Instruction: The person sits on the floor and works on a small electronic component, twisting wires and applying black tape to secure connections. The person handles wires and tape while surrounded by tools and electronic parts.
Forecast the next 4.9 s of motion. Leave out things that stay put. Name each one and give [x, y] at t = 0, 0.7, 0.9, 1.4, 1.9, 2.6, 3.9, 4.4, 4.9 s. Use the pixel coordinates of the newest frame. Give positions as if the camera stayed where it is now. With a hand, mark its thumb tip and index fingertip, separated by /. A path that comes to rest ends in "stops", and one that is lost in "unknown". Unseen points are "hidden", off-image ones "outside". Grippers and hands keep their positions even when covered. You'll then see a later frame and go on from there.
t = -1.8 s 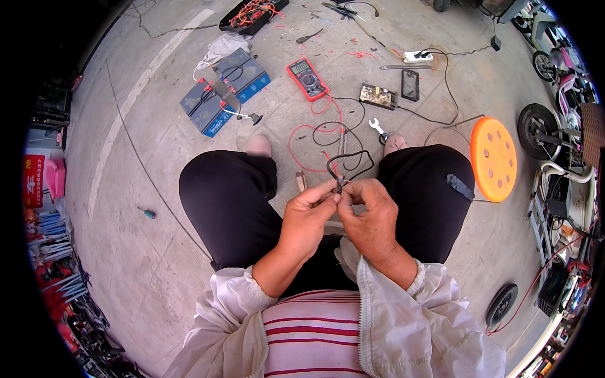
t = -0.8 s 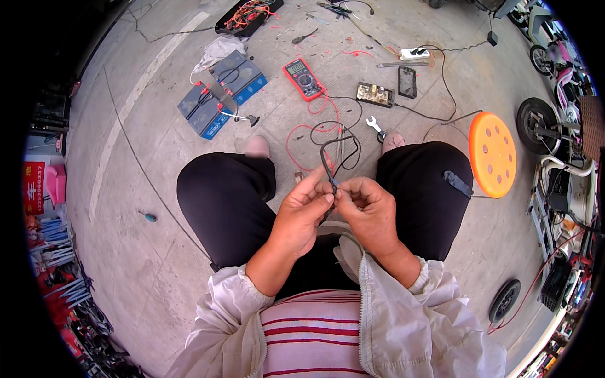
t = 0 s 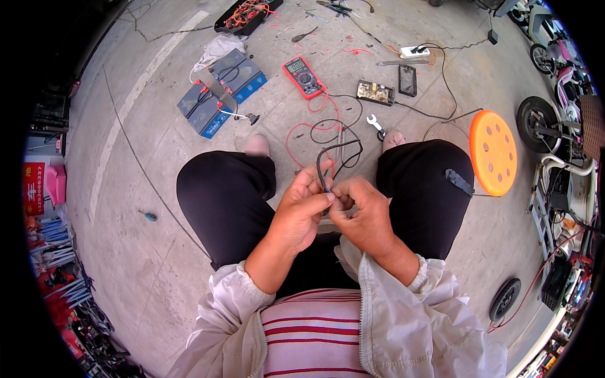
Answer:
black cable: [319, 161] [311, 159] [311, 159] [310, 159] [315, 160] [316, 159] [314, 160] [303, 164] [304, 162]
left hand: [331, 198]/[330, 162] [327, 180]/[324, 163] [327, 181]/[323, 163] [326, 181]/[320, 160] [333, 190]/[322, 159] [333, 197]/[320, 154] [332, 187]/[320, 152] [313, 183]/[310, 150] [321, 183]/[310, 148]
right hand: [336, 200]/[339, 193] [333, 197]/[337, 196] [335, 197]/[333, 196] [337, 200]/[339, 190] [337, 198]/[342, 194] [342, 191]/[337, 195] [333, 194]/[333, 194] [342, 188]/[337, 192] [334, 196]/[335, 185]

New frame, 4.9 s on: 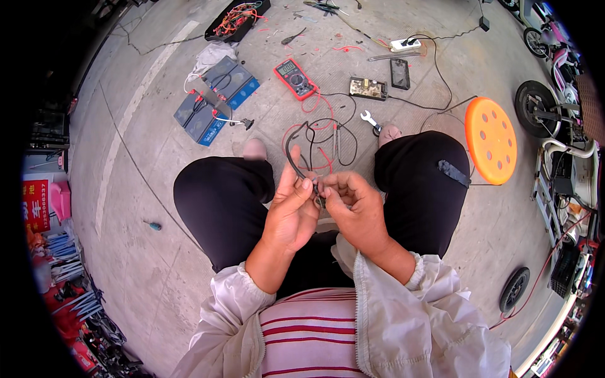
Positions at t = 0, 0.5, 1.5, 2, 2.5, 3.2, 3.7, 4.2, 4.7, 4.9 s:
black cable: [292, 163] [303, 163] [306, 162] [299, 166] [301, 165] [299, 166] [300, 166] [306, 169] [303, 173] [309, 175]
left hand: [310, 182]/[299, 148] [320, 194]/[308, 153] [325, 206]/[305, 152] [318, 204]/[299, 151] [325, 204]/[299, 148] [322, 204]/[302, 153] [323, 203]/[300, 160] [320, 208]/[306, 164] [311, 210]/[297, 166] [311, 210]/[293, 170]
right hand: [324, 194]/[324, 184] [327, 195]/[328, 185] [333, 196]/[334, 190] [332, 197]/[327, 194] [330, 202]/[332, 195] [328, 196]/[327, 198] [330, 202]/[330, 202] [329, 202]/[326, 202] [324, 209]/[326, 206] [322, 211]/[322, 208]

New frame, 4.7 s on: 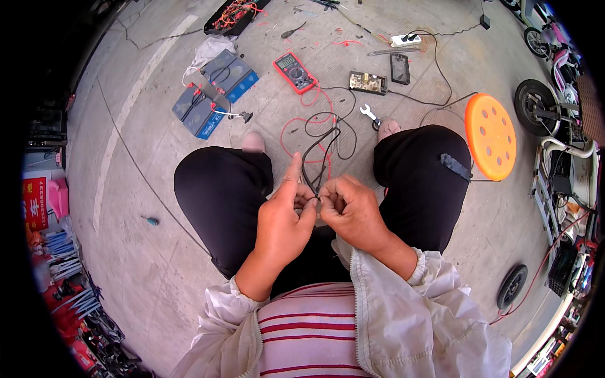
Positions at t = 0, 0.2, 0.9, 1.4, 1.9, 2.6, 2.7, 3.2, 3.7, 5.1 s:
left hand: [311, 202]/[297, 157] [311, 202]/[293, 162] [311, 204]/[312, 196] [312, 200]/[315, 175] [305, 196]/[306, 166] [300, 187]/[307, 164] [299, 185]/[309, 164] [304, 194]/[310, 168] [309, 196]/[308, 173] [306, 192]/[316, 182]
right hand: [324, 201]/[327, 198] [322, 203]/[322, 201] [323, 200]/[320, 199] [323, 201]/[319, 202] [320, 195]/[310, 199] [316, 208]/[314, 198] [314, 209]/[313, 197] [317, 205]/[318, 198] [319, 201]/[317, 194] [324, 201]/[330, 190]

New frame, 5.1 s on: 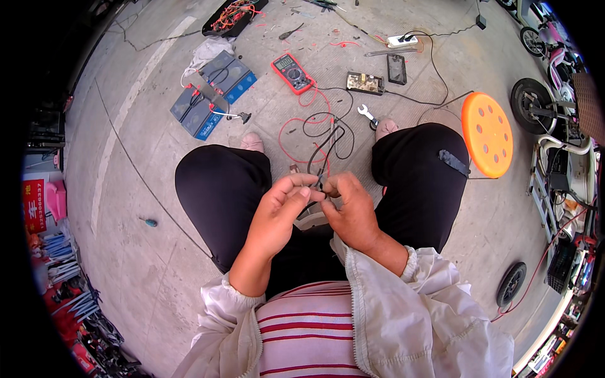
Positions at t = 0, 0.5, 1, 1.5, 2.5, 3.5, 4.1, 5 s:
left hand: [306, 189]/[315, 179] [311, 183]/[323, 179] [322, 183]/[322, 162] [313, 178]/[312, 154] [312, 207]/[325, 162] [312, 190]/[312, 174] [311, 189]/[306, 193] [297, 183]/[303, 185]
right hand: [324, 198]/[329, 187] [327, 191]/[327, 185] [336, 181]/[332, 186] [337, 181]/[336, 185] [324, 188]/[313, 205] [323, 190]/[322, 185] [327, 186]/[324, 183] [326, 193]/[334, 180]

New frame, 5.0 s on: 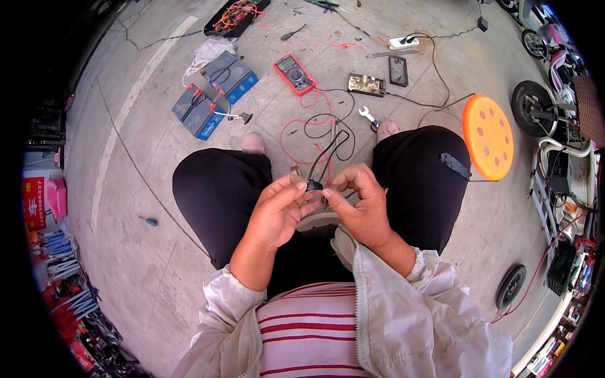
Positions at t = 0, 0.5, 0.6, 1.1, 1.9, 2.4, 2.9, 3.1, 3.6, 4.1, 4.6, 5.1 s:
black cable: [320, 157] [322, 154] [323, 152] [305, 154] [290, 152] [288, 152] [290, 149] [286, 151] [275, 155] [257, 137] [308, 145] [342, 155]
strip of black tape: [315, 186] [325, 185] [330, 181] [331, 174] [324, 175] [330, 177] [329, 178] [329, 178] [331, 176] [356, 171] [374, 195] [389, 190]
left hand: [298, 184]/[304, 186] [310, 187]/[319, 183] [306, 181]/[316, 177] [317, 178]/[326, 169] [304, 171]/[313, 165] [314, 176]/[313, 154] [293, 165]/[304, 147] [287, 164]/[300, 147] [276, 165]/[289, 147] [211, 165]/[212, 151] [326, 169]/[321, 142] [364, 202]/[351, 154]
right hand: [327, 194]/[335, 182] [333, 188]/[336, 178] [335, 184]/[338, 176] [345, 174]/[337, 172] [343, 174]/[338, 179] [346, 173]/[342, 179] [349, 171]/[345, 174] [349, 171]/[345, 174] [352, 169]/[348, 172] [374, 167]/[370, 169] [398, 174]/[390, 179] [417, 177]/[410, 181]

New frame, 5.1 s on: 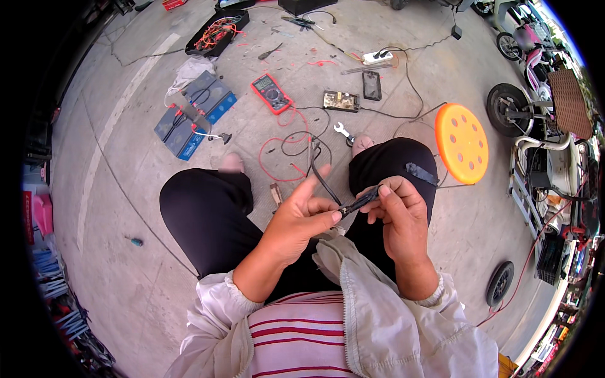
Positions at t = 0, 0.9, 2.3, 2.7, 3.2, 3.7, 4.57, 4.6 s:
black cable: [315, 172] [364, 160] [359, 165] [365, 166] [359, 165] [359, 160] [367, 158] [367, 158]
strip of black tape: [360, 201] [401, 204] [395, 202] [400, 207] [408, 211] [409, 213] [415, 210] [415, 210]
left hand: [337, 214]/[324, 170] [379, 203]/[368, 156] [373, 203]/[361, 165] [378, 208]/[366, 164] [373, 201]/[362, 164] [391, 225]/[363, 166] [392, 221]/[367, 162] [392, 221]/[368, 162]
right hand: [385, 187]/[379, 192] [424, 204]/[427, 209] [428, 210]/[425, 205] [423, 210]/[429, 205] [427, 204]/[428, 204] [426, 206]/[431, 208] [470, 214]/[450, 217] [470, 213]/[451, 218]

